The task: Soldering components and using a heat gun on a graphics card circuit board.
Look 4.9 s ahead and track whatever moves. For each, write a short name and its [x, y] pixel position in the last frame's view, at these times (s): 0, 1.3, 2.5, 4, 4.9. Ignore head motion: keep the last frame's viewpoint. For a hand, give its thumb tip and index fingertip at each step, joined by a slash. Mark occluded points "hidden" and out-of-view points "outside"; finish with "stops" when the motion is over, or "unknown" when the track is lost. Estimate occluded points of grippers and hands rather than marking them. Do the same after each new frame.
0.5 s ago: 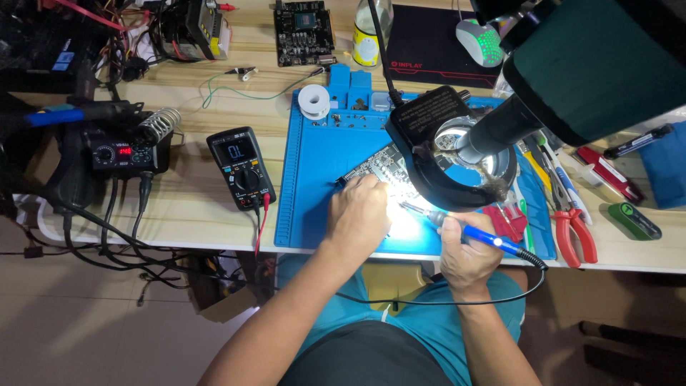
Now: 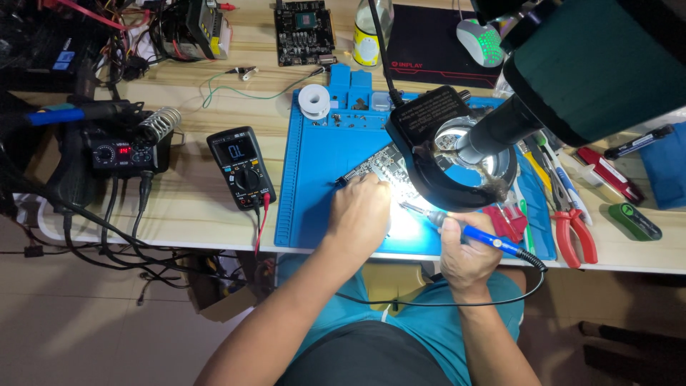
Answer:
blue-handled soldering iron: [469, 232] [470, 234] [434, 309] [98, 174] [138, 166]
left hand: [377, 197]/[382, 198] [380, 199]/[383, 201] [243, 286]/[239, 280] unknown
right hand: [450, 217]/[452, 212] [450, 217]/[454, 213] [425, 319]/[436, 304] [116, 171]/[111, 156] [234, 228]/[223, 203]

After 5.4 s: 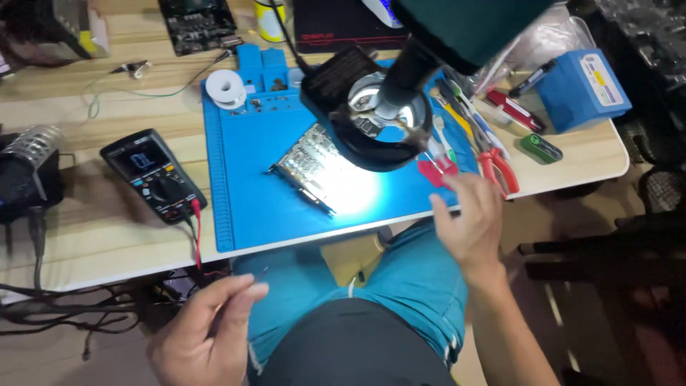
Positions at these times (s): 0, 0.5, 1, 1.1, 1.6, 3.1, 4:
red-handled pliers: [492, 161] [486, 166] [504, 173] [486, 203] [364, 263] [357, 270] [478, 199]
short thin piece of wire: [262, 271] [282, 260] [286, 255] [299, 256] [337, 249] [338, 256] [335, 272]
left hand: [259, 295]/[246, 284] [277, 267]/[280, 268] [276, 268]/[269, 277] [289, 268]/[284, 273] [329, 263]/[324, 266] [333, 264]/[332, 270] [329, 282]/[327, 280]
right hand: [434, 197]/[444, 178] [480, 183]/[502, 169] [508, 186]/[514, 183] [506, 216]/[495, 193] [370, 291]/[362, 282] [357, 305]/[348, 300] [471, 214]/[476, 204]

